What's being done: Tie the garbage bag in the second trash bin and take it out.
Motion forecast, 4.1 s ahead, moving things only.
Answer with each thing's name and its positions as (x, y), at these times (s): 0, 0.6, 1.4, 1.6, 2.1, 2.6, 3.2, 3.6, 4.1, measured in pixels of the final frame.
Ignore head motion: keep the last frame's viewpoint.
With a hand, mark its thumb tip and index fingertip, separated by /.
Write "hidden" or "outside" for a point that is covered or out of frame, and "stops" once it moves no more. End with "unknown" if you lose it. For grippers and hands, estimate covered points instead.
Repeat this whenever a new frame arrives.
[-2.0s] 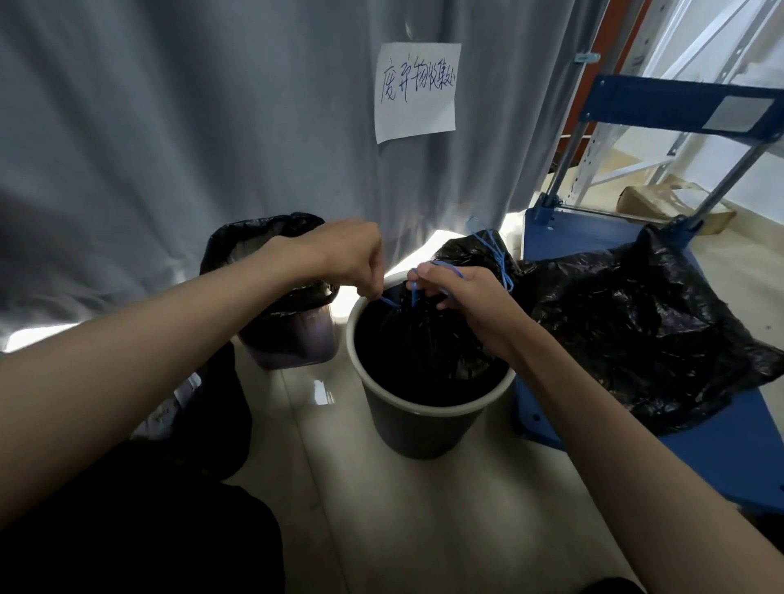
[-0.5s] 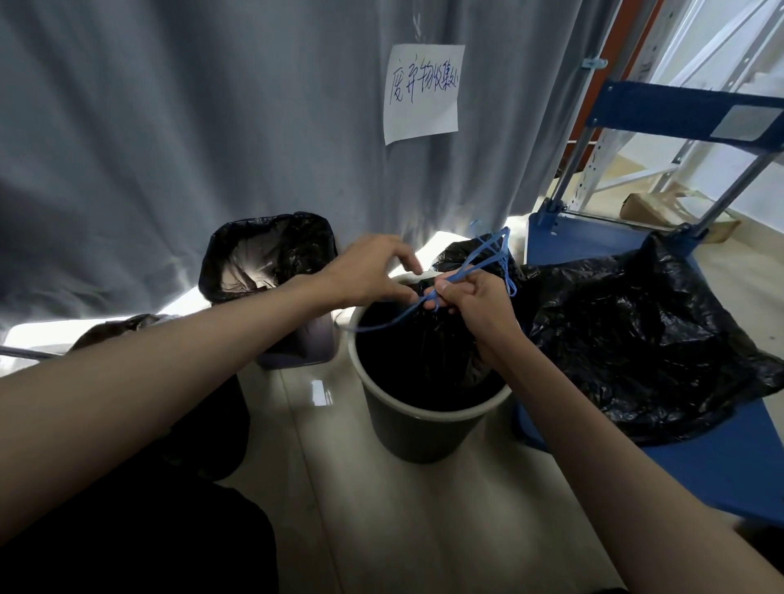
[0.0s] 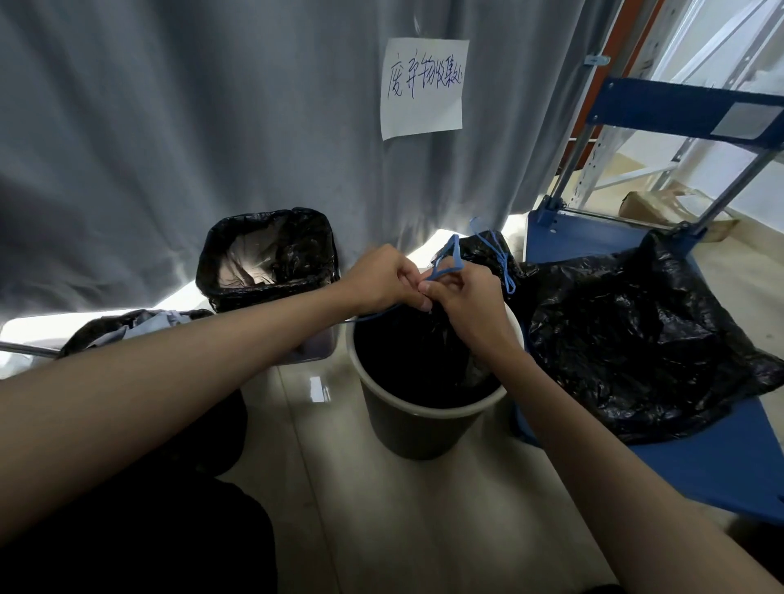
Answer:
left hand: (432, 308)/(422, 295) (430, 303)/(419, 297) (419, 290)/(421, 291) (412, 290)/(415, 296) (410, 293)/(411, 302) (407, 286)/(408, 287) (407, 286)/(408, 298) (410, 284)/(406, 298) (392, 276)/(391, 279)
right hand: (423, 285)/(422, 282) (439, 282)/(442, 303) (417, 293)/(432, 286) (412, 304)/(423, 299) (404, 305)/(417, 301) (413, 307)/(425, 295) (422, 302)/(421, 296) (408, 295)/(418, 294) (427, 310)/(426, 313)

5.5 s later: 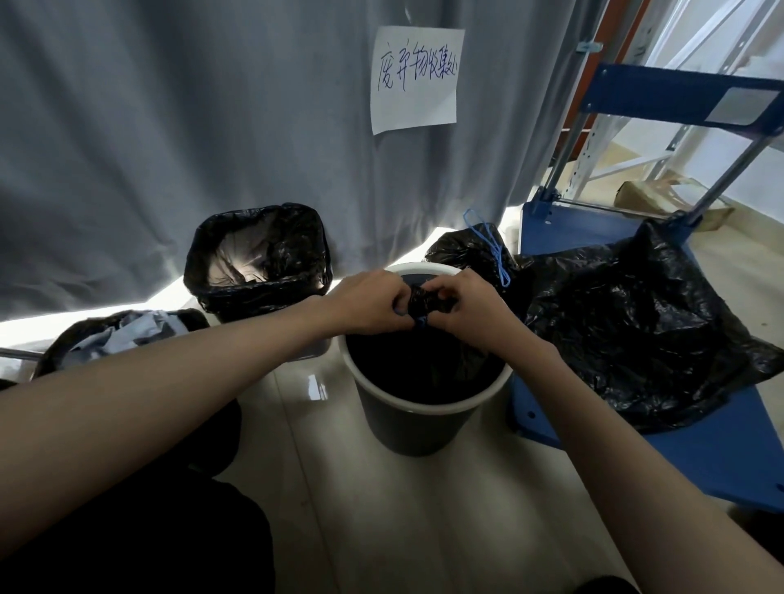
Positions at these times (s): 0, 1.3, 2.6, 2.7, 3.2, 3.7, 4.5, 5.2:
filled black garbage bag with blue drawstring: (421, 355) (425, 326) (451, 238) (443, 252) (446, 300) (453, 292) (449, 296) (428, 147)
round gray trash bin with white rim: (421, 382) (421, 382) (421, 382) (421, 382) (421, 382) (427, 376) (424, 370) (423, 362)
left hand: (410, 322)/(392, 314) (417, 255)/(415, 263) (482, 146)/(476, 118) (478, 166)/(477, 143) (509, 250)/(465, 230) (460, 225)/(435, 230) (455, 232)/(447, 235) (422, 9)/(414, 20)
right hand: (427, 316)/(424, 283) (426, 273)/(436, 260) (537, 65)/(511, 61) (534, 100)/(512, 111) (491, 182)/(493, 203) (532, 310)/(532, 301) (521, 317)/(526, 296) (514, 286)/(525, 264)

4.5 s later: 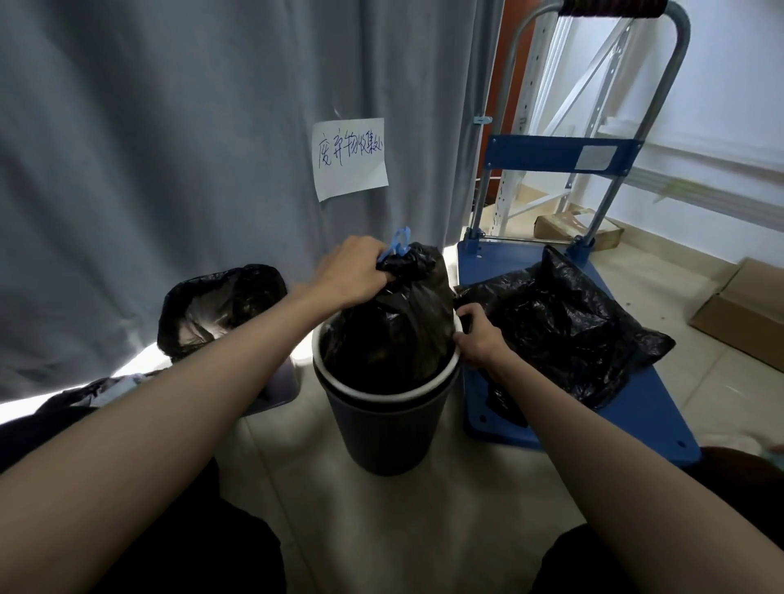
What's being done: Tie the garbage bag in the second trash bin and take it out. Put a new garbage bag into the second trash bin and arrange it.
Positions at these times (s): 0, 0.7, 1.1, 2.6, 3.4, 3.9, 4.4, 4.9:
filled black garbage bag with blue drawstring: (392, 322) (358, 215) (344, 190) (356, 279) stops
left hand: (388, 273)/(383, 276) (340, 131)/(335, 139) (332, 117)/(339, 120) (354, 264)/(342, 250) (327, 329)/(337, 311) (330, 322)/(346, 308) (336, 339)/(345, 316) (362, 388)/(357, 316)
right hand: (455, 334)/(457, 317) (445, 310)/(452, 291) (401, 186)/(408, 151) (387, 263)/(382, 244) (442, 314)/(435, 302) (449, 311)/(438, 305) (448, 319)/(437, 313) (440, 384)/(444, 329)

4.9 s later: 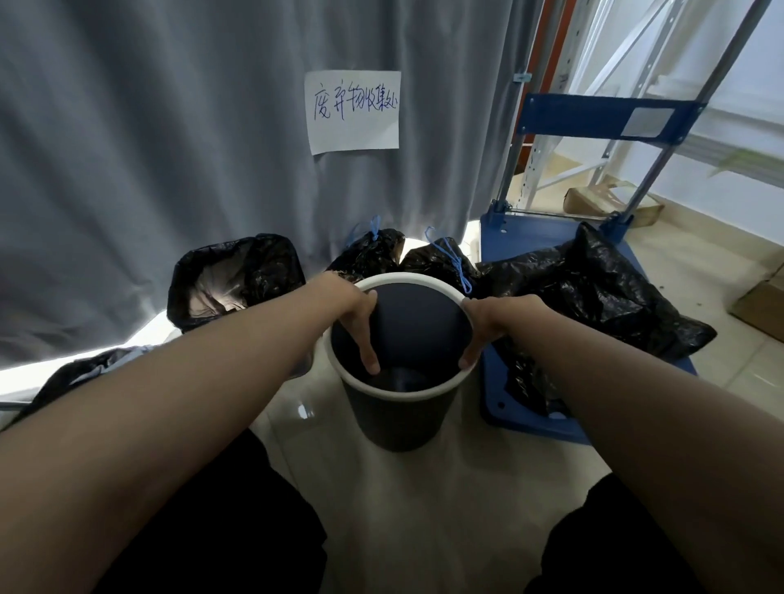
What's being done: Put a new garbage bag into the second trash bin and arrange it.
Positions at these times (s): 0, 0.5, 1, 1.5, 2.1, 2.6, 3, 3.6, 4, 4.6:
empty black garbage bag: (578, 300) (578, 300) (578, 300) (578, 300) (568, 329) (558, 327) (554, 284) (421, 231) (389, 312) (408, 343)
left hand: (377, 373)/(373, 294) (368, 387)/(370, 294) (384, 396)/(380, 306) (480, 324)/(473, 287) (534, 367)/(540, 365) (569, 295)/(578, 299) (578, 190)/(579, 197) (423, 205)/(404, 182) (399, 296)/(396, 282) (438, 337)/(431, 327)
right hand: (460, 371)/(466, 311) (469, 383)/(464, 293) (458, 379)/(465, 313) (493, 317)/(502, 308) (588, 387)/(575, 385) (595, 354)/(588, 323) (615, 292)/(611, 280) (435, 162)/(433, 153) (418, 264)/(420, 260) (446, 279)/(451, 273)

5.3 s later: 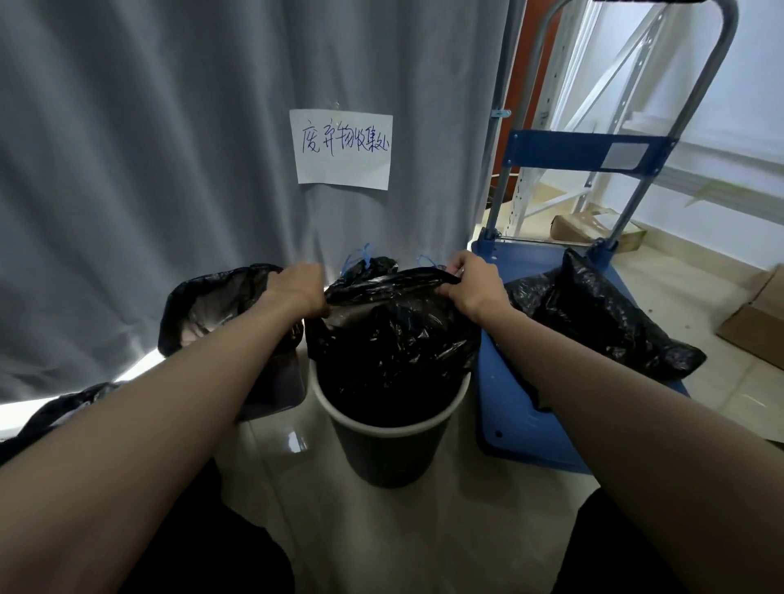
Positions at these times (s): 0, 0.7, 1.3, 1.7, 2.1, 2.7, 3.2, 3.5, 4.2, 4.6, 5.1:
empty black garbage bag: (392, 343) (395, 327) (391, 351) (394, 353) (393, 358) (392, 359) (393, 359) (391, 356) (391, 362) (388, 373) (388, 375)
left hand: (327, 309)/(318, 291) (353, 279)/(340, 271) (367, 291)/(375, 286) (367, 311)/(376, 294) (349, 315)/(358, 303) (332, 318)/(352, 303) (315, 353)/(316, 346) (297, 362)/(292, 351) (333, 367)/(339, 360) (311, 398)/(313, 386) (299, 433)/(323, 417)
right hand: (438, 285)/(449, 276) (452, 279)/(462, 266) (441, 318)/(441, 303) (438, 326)/(441, 309) (452, 334)/(451, 331) (471, 328)/(459, 312) (480, 374)/(480, 366) (484, 382)/(483, 375) (449, 382)/(449, 376) (453, 420)/(455, 420) (445, 426)/(439, 431)

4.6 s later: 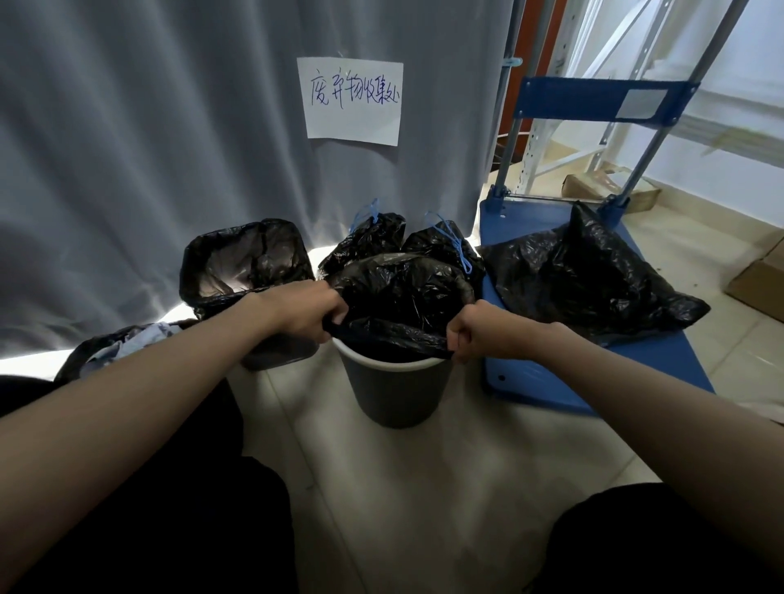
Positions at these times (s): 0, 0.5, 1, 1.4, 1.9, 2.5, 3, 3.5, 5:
empty black garbage bag: (397, 309) (397, 311) (397, 312) (398, 313) (397, 316) (397, 319) (401, 337) stops
left hand: (325, 336)/(327, 325) (315, 368)/(336, 356) (359, 350)/(344, 331) (358, 362)/(363, 331) (356, 309)/(349, 270) (361, 281)/(346, 257) (376, 285)/(372, 274) (358, 295)/(349, 282) (324, 401)/(331, 398)
right hand: (458, 356)/(460, 355) (450, 361)/(444, 367) (433, 351)/(451, 341) (449, 353)/(451, 322) (460, 297)/(469, 293) (459, 308)/(466, 301) (467, 303)/(463, 293) (474, 308)/(481, 306) (488, 399)/(486, 391)

